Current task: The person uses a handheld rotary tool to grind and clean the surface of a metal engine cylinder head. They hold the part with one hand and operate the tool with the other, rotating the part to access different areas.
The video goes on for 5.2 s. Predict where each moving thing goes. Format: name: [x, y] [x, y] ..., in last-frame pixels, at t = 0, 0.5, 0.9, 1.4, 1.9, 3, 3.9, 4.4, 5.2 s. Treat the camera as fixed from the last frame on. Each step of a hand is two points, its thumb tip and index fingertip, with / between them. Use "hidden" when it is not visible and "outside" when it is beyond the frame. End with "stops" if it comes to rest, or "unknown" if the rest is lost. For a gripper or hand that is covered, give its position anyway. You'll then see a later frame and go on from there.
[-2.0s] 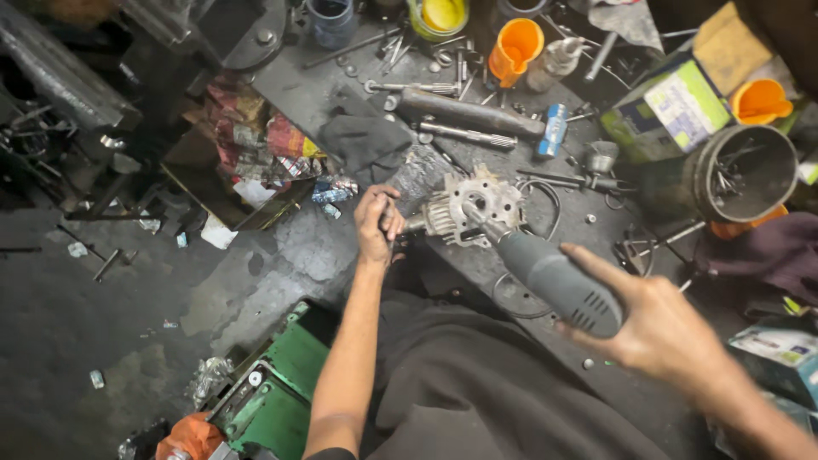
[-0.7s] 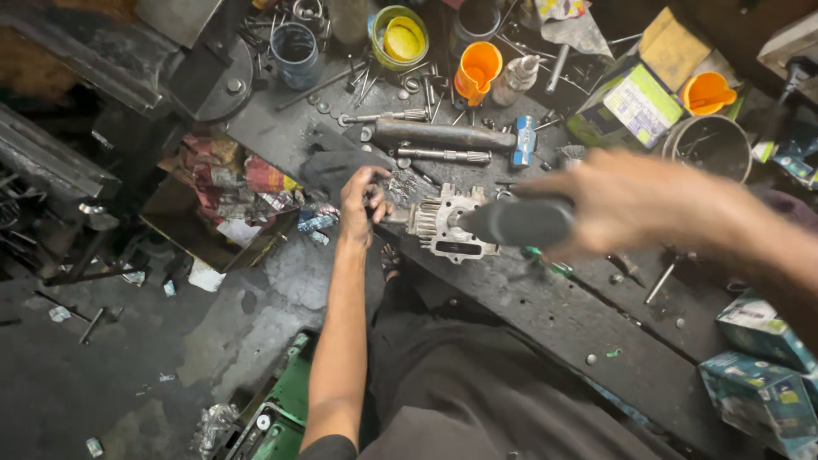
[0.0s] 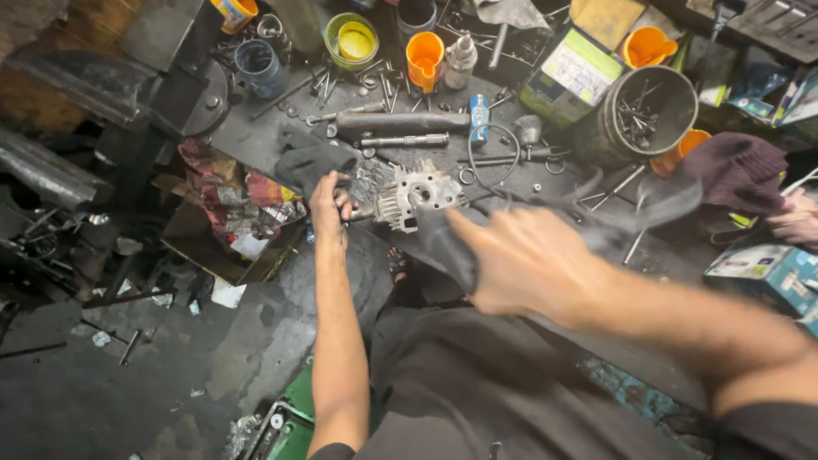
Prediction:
grey corded electric drill: [447, 245] [604, 301] [587, 340] [556, 352] [525, 342] [503, 360] [528, 343] [534, 333] [517, 344]
finned metal engine cylinder head: [417, 197] [408, 188] [415, 193] [432, 217] [431, 206] [445, 207] [439, 205] stops
left hand: [332, 177]/[346, 182] [330, 212]/[333, 200] [396, 119]/[407, 138] [441, 171]/[417, 162] [432, 164]/[411, 160] [448, 161]/[428, 156] [450, 155]/[430, 156] [443, 158]/[422, 157] [442, 157]/[421, 155]
right hand: [487, 283]/[463, 214] [614, 366]/[618, 295] [592, 399]/[615, 331] [566, 401]/[579, 341] [525, 386]/[549, 328] [493, 403]/[532, 345] [535, 405]/[547, 328] [555, 392]/[547, 325] [513, 389]/[534, 328]

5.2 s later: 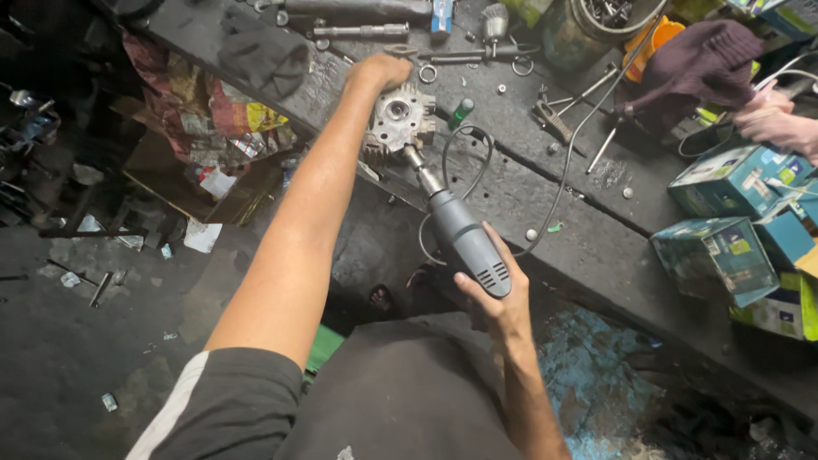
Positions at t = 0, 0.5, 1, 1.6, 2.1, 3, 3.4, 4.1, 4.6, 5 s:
grey corded electric drill: [465, 236] [453, 208] [483, 177] [465, 231] [492, 191] [442, 237] [435, 239] [421, 235] [410, 230] [445, 239]
right hand: [457, 278]/[484, 223] [454, 259]/[466, 175] [497, 229]/[506, 162] [463, 277]/[486, 223] [508, 235]/[506, 173] [428, 279]/[455, 230] [418, 278]/[452, 231] [409, 278]/[451, 217] [399, 282]/[442, 201] [429, 283]/[473, 220]

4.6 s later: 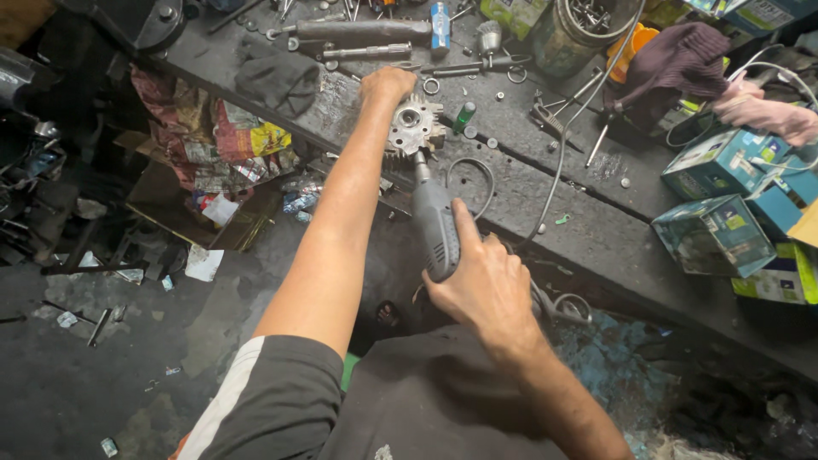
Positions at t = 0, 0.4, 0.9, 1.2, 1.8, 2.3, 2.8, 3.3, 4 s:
grey corded electric drill: [435, 225] [465, 234] [440, 235] [443, 235] [456, 237] [458, 241] [454, 248] [484, 228] [444, 239]
right hand: [428, 275]/[462, 196] [455, 275]/[489, 214] [431, 285]/[468, 217] [433, 274]/[469, 214] [445, 272]/[474, 224] [445, 274]/[474, 225] [443, 280]/[474, 230] [498, 260]/[478, 249] [437, 283]/[472, 218]

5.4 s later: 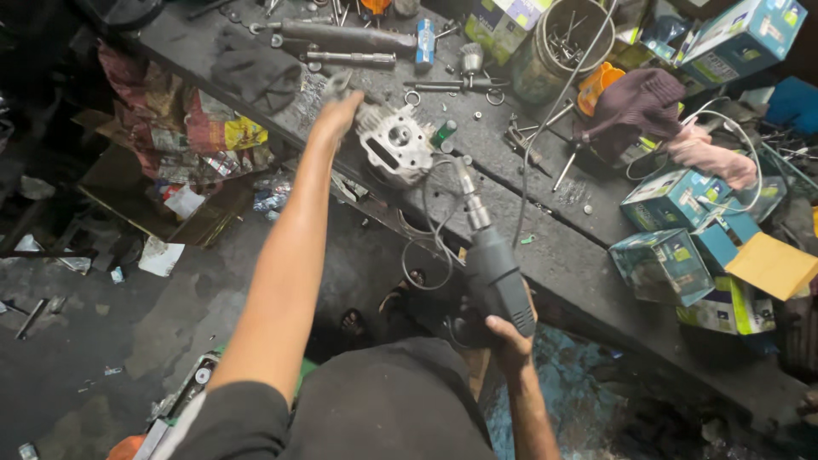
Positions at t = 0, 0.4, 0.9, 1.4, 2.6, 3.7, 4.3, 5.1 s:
grey corded electric drill: [497, 276] [446, 173] [409, 150] [489, 181] [512, 245] [506, 231] [523, 249] [513, 271]
finned metal engine cylinder head: [394, 142] [393, 152] [374, 157] [396, 160] [344, 81] [337, 166] [327, 174] [324, 241]
left hand: [365, 85]/[363, 96] [343, 153]/[346, 154] [335, 163]/[342, 165] [327, 167]/[329, 165] [360, 99]/[347, 59] [279, 142]/[311, 135] [288, 115]/[333, 104] [303, 214]/[340, 216]
right hand: [493, 319]/[502, 274] [437, 216]/[469, 157] [413, 208]/[407, 138] [485, 233]/[514, 172] [493, 292]/[528, 247] [495, 278]/[527, 228] [512, 299]/[502, 269] [500, 316]/[526, 276]

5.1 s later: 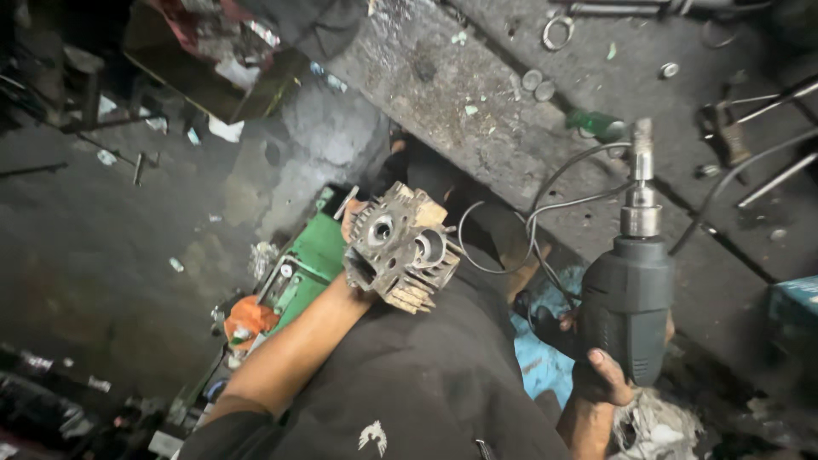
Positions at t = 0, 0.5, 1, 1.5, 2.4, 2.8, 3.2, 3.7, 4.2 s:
grey corded electric drill: [629, 300] [616, 314] [640, 336] [638, 314] [566, 287] [558, 270] [555, 275] [593, 223] [525, 260]
finned metal engine cylinder head: [401, 248] [397, 263] [410, 265] [501, 146] [489, 48] [488, 43] [506, 50] [512, 53] [516, 45]
left hand: [376, 207]/[422, 210] [376, 233]/[413, 235] [386, 226]/[426, 231] [521, 71]/[536, 96] outside outside outside outside outside
right hand: [594, 356]/[644, 308] [592, 359]/[656, 303] [589, 389]/[666, 335] [602, 366]/[668, 319] [550, 335]/[605, 277] [539, 313]/[597, 260] [540, 331]/[599, 251] [619, 279]/[583, 253] [498, 302]/[552, 251]

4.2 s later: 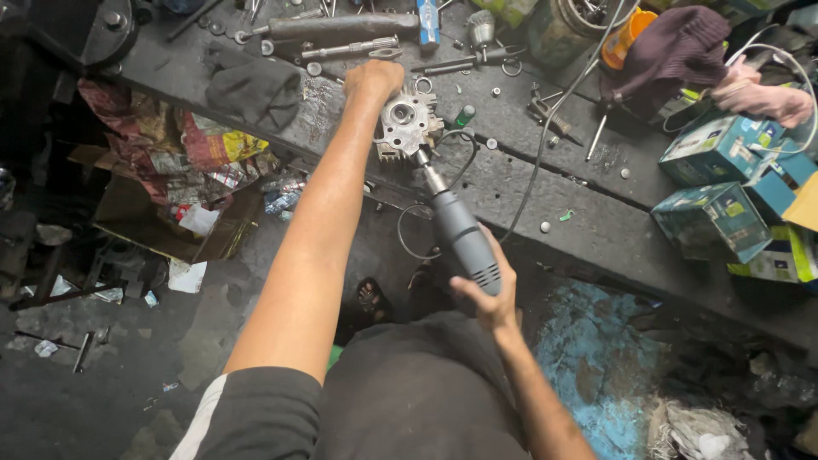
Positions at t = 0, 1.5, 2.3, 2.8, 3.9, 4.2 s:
grey corded electric drill: [461, 236] [443, 244] [498, 205] [464, 231] [478, 215] [465, 220]
finned metal engine cylinder head: [408, 125] [407, 123] [404, 128] [404, 124] [393, 124] [387, 121]
right hand: [455, 279]/[478, 225] [434, 289]/[470, 225] [524, 242]/[508, 235] [466, 276]/[463, 234] [495, 252]/[473, 243] [478, 267]/[462, 237]

